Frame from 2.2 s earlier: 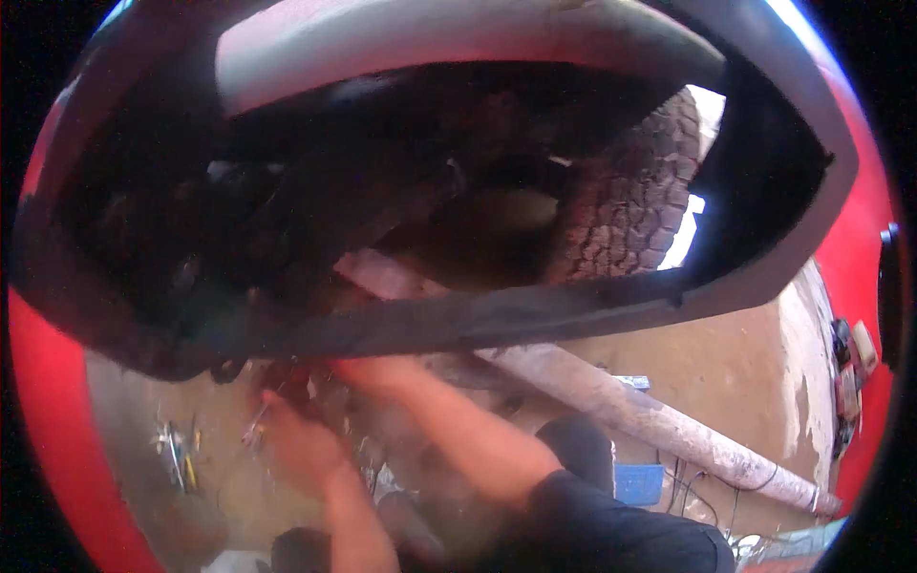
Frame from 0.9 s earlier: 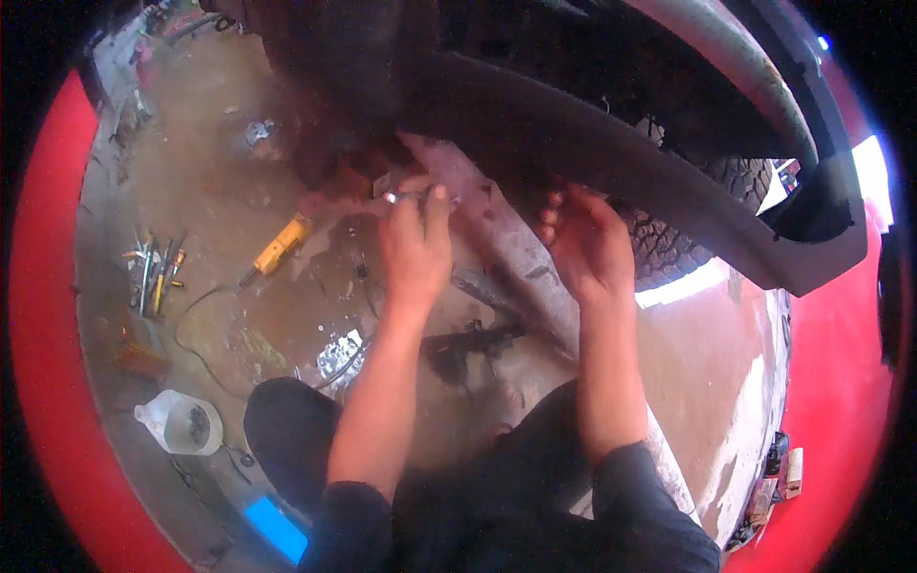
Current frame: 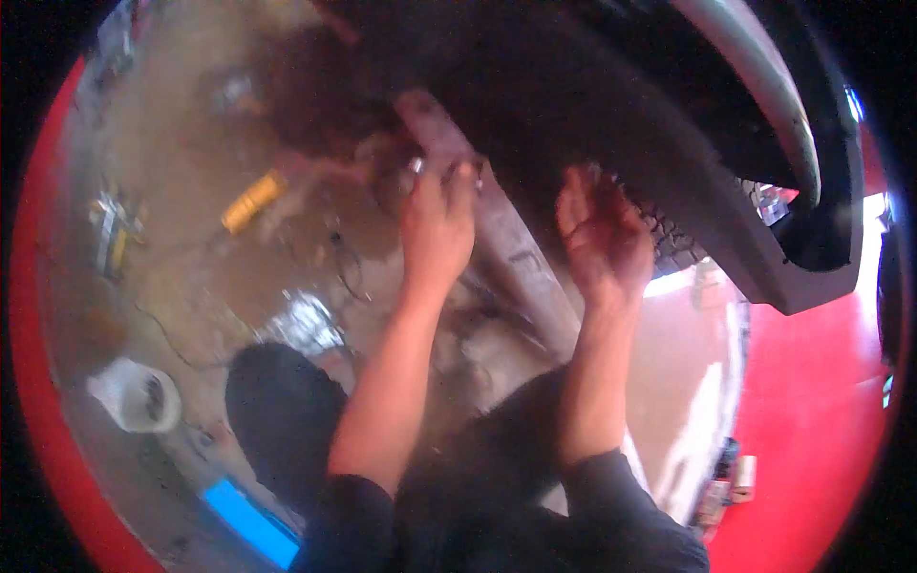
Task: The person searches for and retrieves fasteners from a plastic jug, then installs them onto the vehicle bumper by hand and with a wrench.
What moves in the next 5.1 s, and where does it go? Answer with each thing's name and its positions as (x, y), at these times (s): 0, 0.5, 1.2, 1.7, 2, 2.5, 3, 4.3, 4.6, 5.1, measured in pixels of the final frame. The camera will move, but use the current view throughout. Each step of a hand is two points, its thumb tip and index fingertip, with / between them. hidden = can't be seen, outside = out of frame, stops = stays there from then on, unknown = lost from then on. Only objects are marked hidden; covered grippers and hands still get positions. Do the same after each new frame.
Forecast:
silver double-ended ring wrench: (444, 172) (465, 181) (458, 187) (468, 192) (473, 196) (474, 203) (468, 207) (465, 225) (466, 219) (456, 214)
small metal bolt: hidden hidden hidden hidden hidden (645, 215) hidden (620, 205) (615, 210) (623, 209)
left hand: (468, 164)/(460, 158) (477, 186)/(465, 175) (471, 188)/(457, 170) (480, 196)/(467, 182) (484, 199)/(475, 191) (486, 204)/(478, 200) (486, 207)/(477, 201) (484, 218)/(479, 208) (490, 214)/(483, 203) (476, 207)/(470, 198)
right hand: (618, 191)/(605, 179) (661, 205)/(648, 177) (669, 206)/(659, 195) (673, 210)/(664, 197) (670, 213)/(661, 196) (662, 215)/(653, 200) (659, 220)/(655, 206) (623, 201)/(622, 215) (615, 202)/(617, 207) (641, 211)/(638, 207)

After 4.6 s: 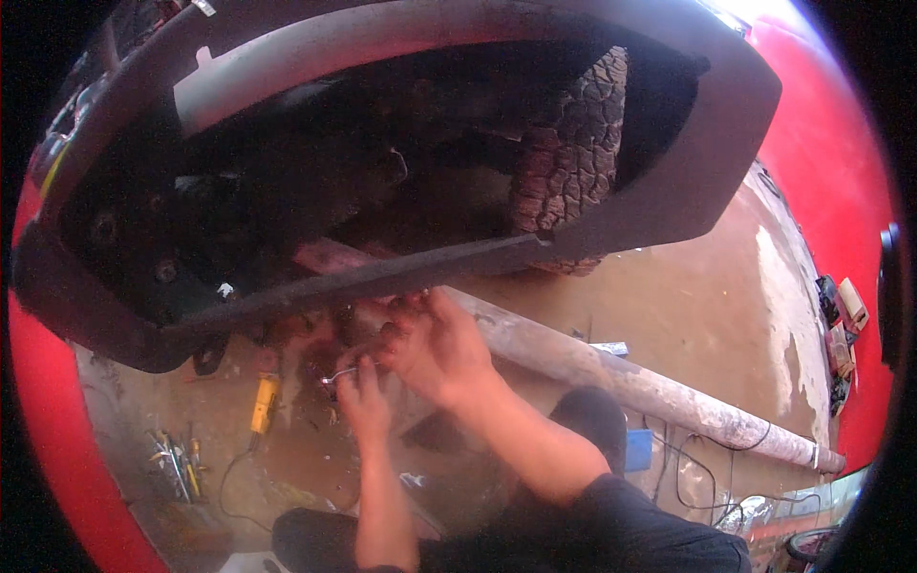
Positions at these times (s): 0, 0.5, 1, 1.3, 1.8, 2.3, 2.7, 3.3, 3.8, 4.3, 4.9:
silver double-ended ring wrench: (354, 370) (340, 374) (332, 377) (328, 372) (331, 372) (364, 339) (394, 306) (476, 328) (475, 334) (464, 344) (398, 296)
left hand: (366, 354)/(363, 343) (347, 361)/(347, 351) (338, 361)/(336, 345) (320, 365)/(319, 339) (318, 367)/(317, 339) (353, 337)/(353, 306) (357, 306)/(373, 279) (464, 319)/(446, 289) (461, 320)/(454, 291) (443, 327)/(446, 284) (368, 304)/(367, 292)
right hand: (430, 278)/(415, 297) (439, 278)/(415, 292) (436, 273)/(429, 309) (443, 273)/(423, 305) (447, 268)/(420, 302) (446, 275)/(428, 287) (434, 300)/(434, 283) (443, 295)/(432, 270) (499, 251)/(485, 248) (452, 298)/(448, 280) (432, 307)/(435, 287)

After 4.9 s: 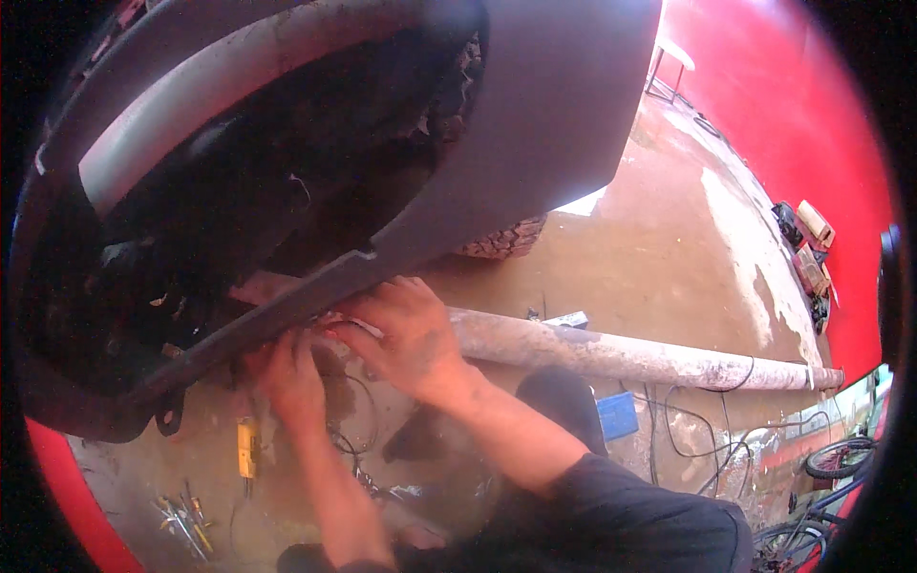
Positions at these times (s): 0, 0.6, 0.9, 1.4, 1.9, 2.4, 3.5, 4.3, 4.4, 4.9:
silver double-ended ring wrench: (318, 322) (310, 345) (301, 370) (370, 290) (382, 296) (377, 295) (341, 305) (373, 343) (386, 309) (383, 299)
left hand: (298, 335)/(296, 323) (297, 364)/(291, 339) (288, 398)/(273, 373) (381, 331)/(373, 285) (325, 304)/(335, 293) (345, 300)/(352, 292) (337, 321)/(342, 310) (473, 445)/(454, 377) (519, 444)/(527, 388) (358, 302)/(379, 276)
right hand: (344, 329)/(343, 309) (348, 319)/(341, 305) (346, 320)/(343, 310) (325, 319)/(319, 308) (334, 314)/(315, 314) (338, 317)/(317, 318) (327, 313)/(323, 331) (327, 311)/(328, 321) (327, 318)/(326, 320) (328, 320)/(316, 328)

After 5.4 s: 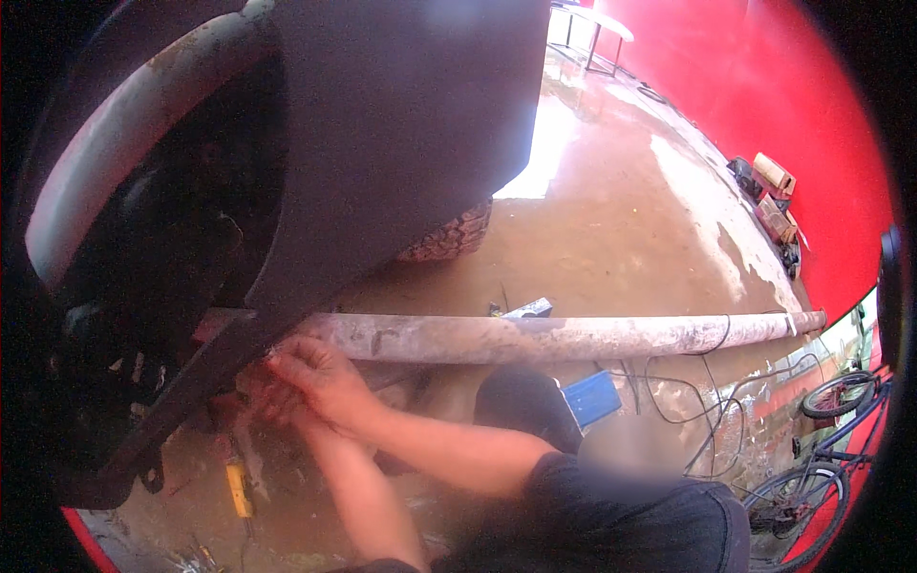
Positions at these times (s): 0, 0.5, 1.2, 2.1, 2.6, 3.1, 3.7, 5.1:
silver double-ended ring wrench: (275, 348) (334, 361) (332, 352) (335, 363) (334, 362) (323, 377) (296, 329) (315, 315)
left hand: (226, 375)/(236, 307) (394, 502)/(419, 442) (359, 374)/(334, 337) (269, 384)/(264, 364) (366, 376)/(355, 340) (264, 380)/(270, 370) (303, 392)/(261, 387) (262, 381)/(256, 357)
right hand: (277, 353)/(268, 360) (272, 350)/(274, 343) (275, 362)/(272, 345) (276, 351)/(267, 346) (269, 346)/(261, 341) (270, 349)/(269, 358) (276, 354)/(274, 361) (280, 351)/(282, 344)

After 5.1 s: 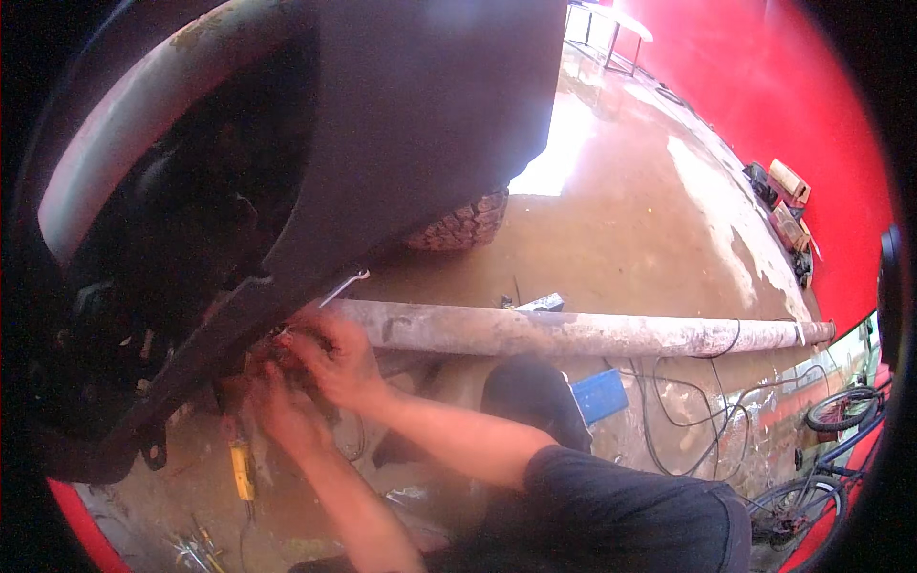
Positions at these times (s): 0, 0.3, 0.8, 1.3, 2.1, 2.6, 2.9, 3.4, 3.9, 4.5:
silver double-ended ring wrench: (328, 297) (348, 300) (300, 344) (255, 391) (251, 388) (249, 386) (249, 386) (241, 388) (249, 384) hidden
left hand: (272, 361)/(267, 337) (295, 352)/(276, 335) (404, 343)/(402, 298) (227, 411)/(203, 388) (231, 358)/(247, 334) (235, 392)/(243, 361) (232, 393)/(243, 363) (225, 386)/(236, 367) (233, 384)/(255, 366) outside
right hand: (291, 331)/(294, 324) (300, 336)/(305, 320) (304, 355)/(303, 338) (289, 331)/(291, 321) (288, 333)/(285, 318) (282, 336)/(282, 338) (282, 329)/(281, 335) (279, 337)/(280, 340) (283, 344)/(278, 331) (379, 248)/(367, 244)

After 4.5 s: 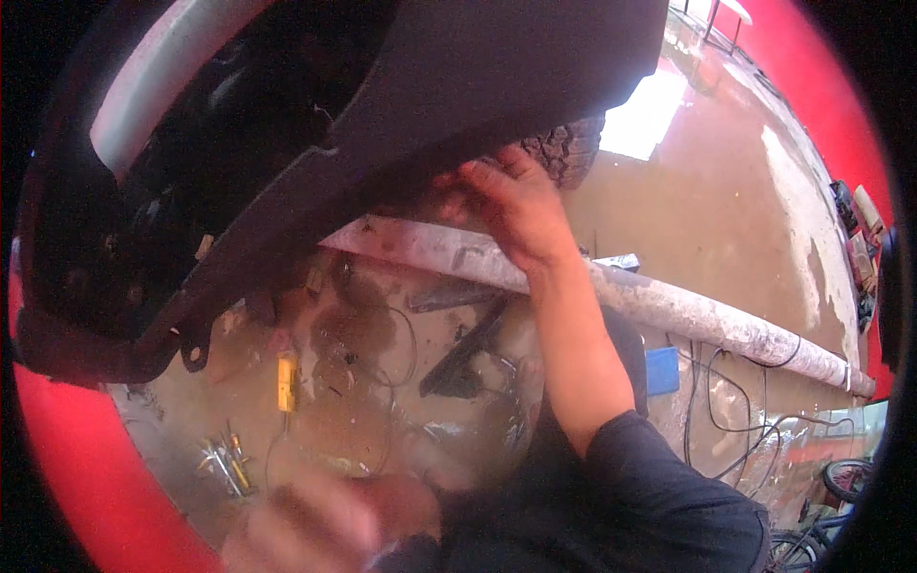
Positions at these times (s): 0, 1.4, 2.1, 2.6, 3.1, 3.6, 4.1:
silver double-ended ring wrench: hidden hidden (563, 468) (550, 454) (530, 467) (517, 460) (473, 419)
right hand: (463, 163)/(450, 159) (517, 170)/(489, 153) (509, 164)/(467, 164) (475, 213)/(453, 206) (503, 162)/(479, 151) (492, 155)/(472, 145) (493, 151)/(468, 156)

